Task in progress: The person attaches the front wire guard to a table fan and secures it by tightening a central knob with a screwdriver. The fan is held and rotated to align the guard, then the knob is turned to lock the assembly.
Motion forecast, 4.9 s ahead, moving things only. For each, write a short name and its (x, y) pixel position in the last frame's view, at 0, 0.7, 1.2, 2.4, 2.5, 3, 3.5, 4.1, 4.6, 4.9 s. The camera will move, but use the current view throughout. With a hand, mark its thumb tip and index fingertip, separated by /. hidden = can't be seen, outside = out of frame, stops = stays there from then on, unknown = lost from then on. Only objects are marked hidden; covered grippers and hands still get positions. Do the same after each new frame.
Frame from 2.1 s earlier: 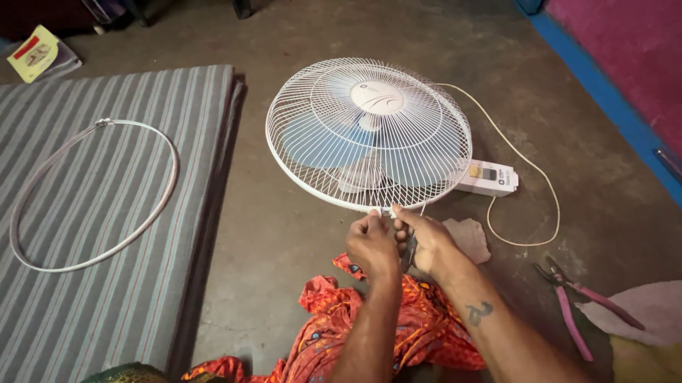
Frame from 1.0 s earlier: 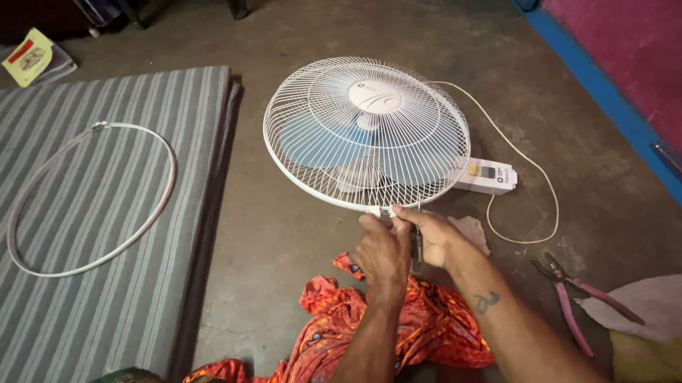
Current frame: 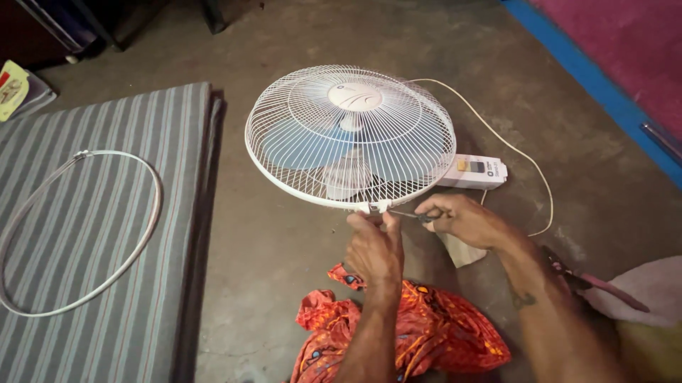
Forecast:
black-handled screwdriver: (420, 217) (426, 211) (424, 212) (420, 205) stops
right hand: (431, 227)/(418, 213) (430, 222)/(420, 207) (430, 223)/(419, 208) (423, 216)/(416, 201) (424, 215)/(414, 198) (425, 219)/(414, 202) (425, 208)/(415, 201) (423, 208)/(417, 208) (421, 220)/(415, 208) (419, 212)/(413, 205)

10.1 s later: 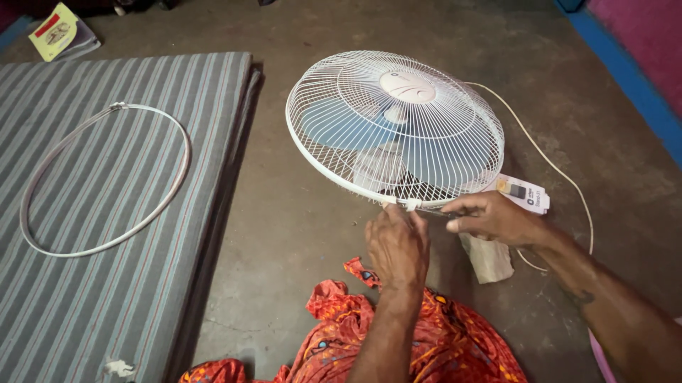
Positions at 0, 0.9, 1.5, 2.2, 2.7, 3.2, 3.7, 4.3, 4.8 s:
left hand: (410, 211)/(399, 213) (410, 213)/(399, 215) (408, 211)/(398, 215) (406, 211)/(393, 208) (412, 210)/(384, 198) (407, 207)/(386, 199) (403, 211)/(382, 205) stops
right hand: (454, 228)/(445, 216) (452, 219)/(440, 213) (450, 218)/(438, 212) (445, 226)/(436, 208) (446, 223)/(438, 207) (445, 223)/(437, 205) (446, 226)/(433, 217) (440, 225)/(433, 217) (440, 219)/(427, 212)

